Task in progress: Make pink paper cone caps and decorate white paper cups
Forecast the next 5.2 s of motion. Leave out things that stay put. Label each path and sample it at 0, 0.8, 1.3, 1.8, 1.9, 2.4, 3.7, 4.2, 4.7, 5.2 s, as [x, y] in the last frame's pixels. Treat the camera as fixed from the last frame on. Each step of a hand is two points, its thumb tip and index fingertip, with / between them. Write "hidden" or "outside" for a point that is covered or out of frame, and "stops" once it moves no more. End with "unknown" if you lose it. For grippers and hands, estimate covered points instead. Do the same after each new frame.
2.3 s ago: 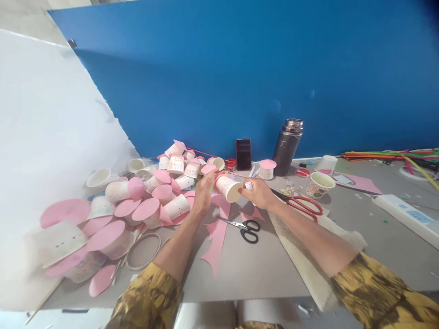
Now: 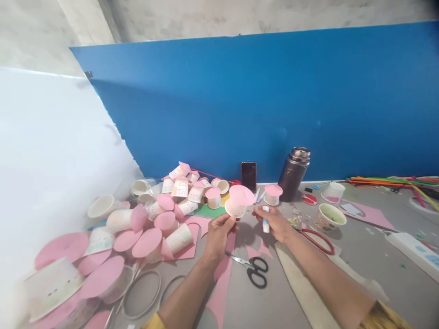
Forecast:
paper cup with pink round cap: [239, 201] [243, 207] [247, 209] [244, 201] [244, 201] [240, 209] [144, 216] [141, 228] [144, 233] [145, 232]
white and blue glue stick: [265, 219] [267, 223] [268, 223] [267, 220] [268, 221] [266, 226] [260, 234] [259, 236] [258, 238] [256, 231]
left hand: [237, 217]/[236, 223] [237, 218]/[238, 221] [240, 220]/[241, 224] [242, 216]/[239, 219] [242, 216]/[239, 219] [247, 231]/[237, 220] [160, 228]/[133, 208] [152, 241]/[125, 224] [153, 244]/[119, 227] [147, 270]/[149, 269]
right hand: [254, 208]/[254, 216] [255, 212]/[258, 219] [256, 214]/[260, 218] [257, 207]/[261, 210] [257, 208]/[261, 211] [253, 214]/[257, 217] [246, 225]/[247, 229] [245, 227]/[246, 232] [244, 228]/[246, 233] [249, 215]/[251, 224]

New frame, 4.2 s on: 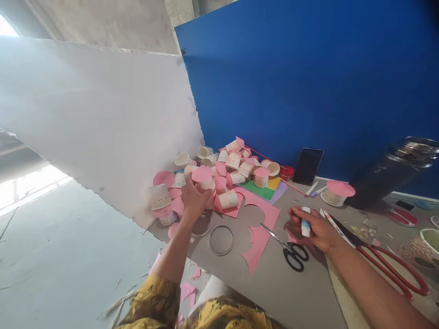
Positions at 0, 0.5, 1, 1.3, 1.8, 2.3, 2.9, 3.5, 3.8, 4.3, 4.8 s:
white and blue glue stick: [306, 222] [305, 223] [302, 216] [304, 208] [313, 199] [328, 199] [347, 222] [369, 250] [353, 253] [332, 247] [322, 244]
black-handled scissors: [289, 249] [289, 249] [289, 249] [289, 249] [289, 249] [289, 249] [284, 241] [343, 249] [334, 246] [316, 242] [305, 241]
large pink paper offcut: [263, 230] [263, 230] [263, 230] [263, 230] [273, 219] [276, 218] [282, 217] [283, 249] [284, 285] hidden hidden
left hand: [208, 190]/[193, 172] [209, 193]/[190, 173] [206, 206]/[206, 207] [219, 251]/[226, 223] [254, 262]/[262, 244] [256, 244]/[261, 249] [252, 237]/[255, 245] [293, 256]/[299, 262] [272, 284]/[276, 294] unknown
right hand: [292, 208]/[290, 213] [291, 208]/[290, 214] [298, 199]/[298, 208] [306, 194]/[307, 202] [316, 190]/[315, 196] [323, 193]/[322, 200] [297, 253]/[301, 254] [355, 254]/[373, 267] [345, 260]/[360, 271] [322, 254]/[341, 262] [317, 251]/[333, 260]

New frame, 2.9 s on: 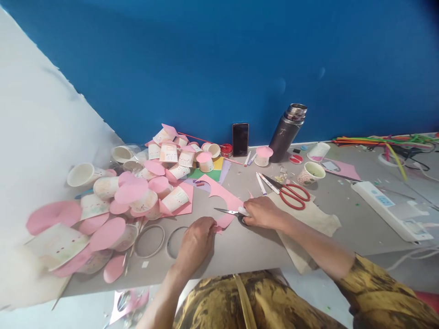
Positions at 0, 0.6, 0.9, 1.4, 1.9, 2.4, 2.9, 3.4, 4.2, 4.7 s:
white and blue glue stick: [272, 180] [286, 193] [279, 199] [267, 202] [262, 203] [257, 198] [252, 191] [253, 186] [278, 160] [272, 164]
black-handled scissors: [237, 215] [273, 200] [268, 200] [257, 204] [252, 206] [246, 202] [243, 195] [243, 188] stops
large pink paper offcut: [227, 201] [234, 226] [236, 260] hidden hidden hidden hidden hidden hidden hidden
grey ring: [179, 243] [179, 243] [179, 243] [179, 243] [179, 243] [171, 270] [195, 226] [194, 224] stops
left hand: [211, 227]/[216, 232] [246, 222]/[251, 223] [236, 255]/[241, 260] unknown
right hand: [248, 218]/[251, 216] [280, 199]/[289, 203] [276, 207]/[284, 209] [263, 210]/[274, 210] [260, 209]/[270, 210] [255, 204]/[264, 205] [250, 198]/[255, 199] [247, 192]/[257, 196] [272, 162]/[274, 165] [268, 168]/[270, 171]

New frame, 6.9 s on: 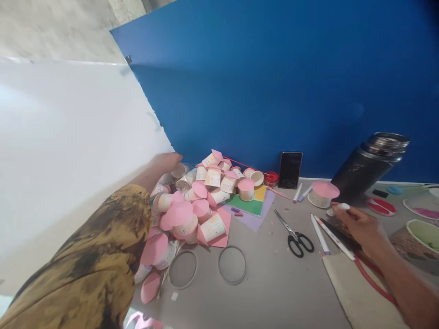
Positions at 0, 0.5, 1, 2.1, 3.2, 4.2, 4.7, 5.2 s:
plain white paper cup: hidden hidden [257, 223] [283, 236] [287, 239] [286, 235] [284, 234] [271, 227]
white marker with pink tip: [336, 239] [336, 239] [336, 239] [336, 239] [336, 239] [336, 239] [327, 220] [339, 244]
right hand: [332, 207]/[332, 209] [332, 207]/[331, 208] [328, 208]/[330, 212] [304, 244]/[291, 226] [316, 221]/[319, 224] [332, 214]/[332, 224] [329, 225]/[320, 208] [327, 236]/[315, 221]

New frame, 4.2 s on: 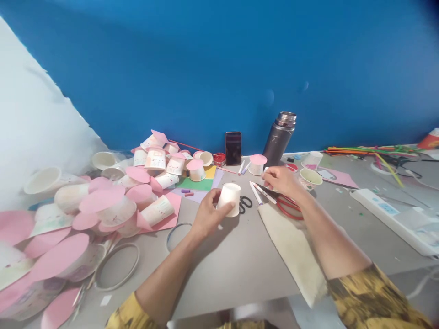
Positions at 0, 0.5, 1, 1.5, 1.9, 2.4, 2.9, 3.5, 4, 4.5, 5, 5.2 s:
plain white paper cup: [229, 199] [227, 199] [217, 196] [217, 196] [218, 197] stops
white marker with pink tip: [265, 194] [259, 181] [258, 180] [254, 188] [251, 196] [250, 198] [252, 193] [249, 198] [252, 192] [250, 195] stops
left hand: [233, 203]/[228, 196] [223, 192]/[233, 192] [211, 187]/[221, 187] [213, 190]/[223, 191] [214, 190]/[221, 191] [216, 190]/[221, 191] [216, 189]/[222, 190] [216, 189]/[221, 192] [216, 188]/[224, 190] stops
right hand: [262, 177]/[263, 185] [261, 187]/[256, 176] [252, 183]/[246, 178] [245, 191]/[245, 191] [243, 199]/[243, 198] [242, 201]/[242, 201] [245, 197]/[243, 196] [241, 201]/[241, 202] [244, 194]/[242, 193] [241, 197]/[240, 198] stops

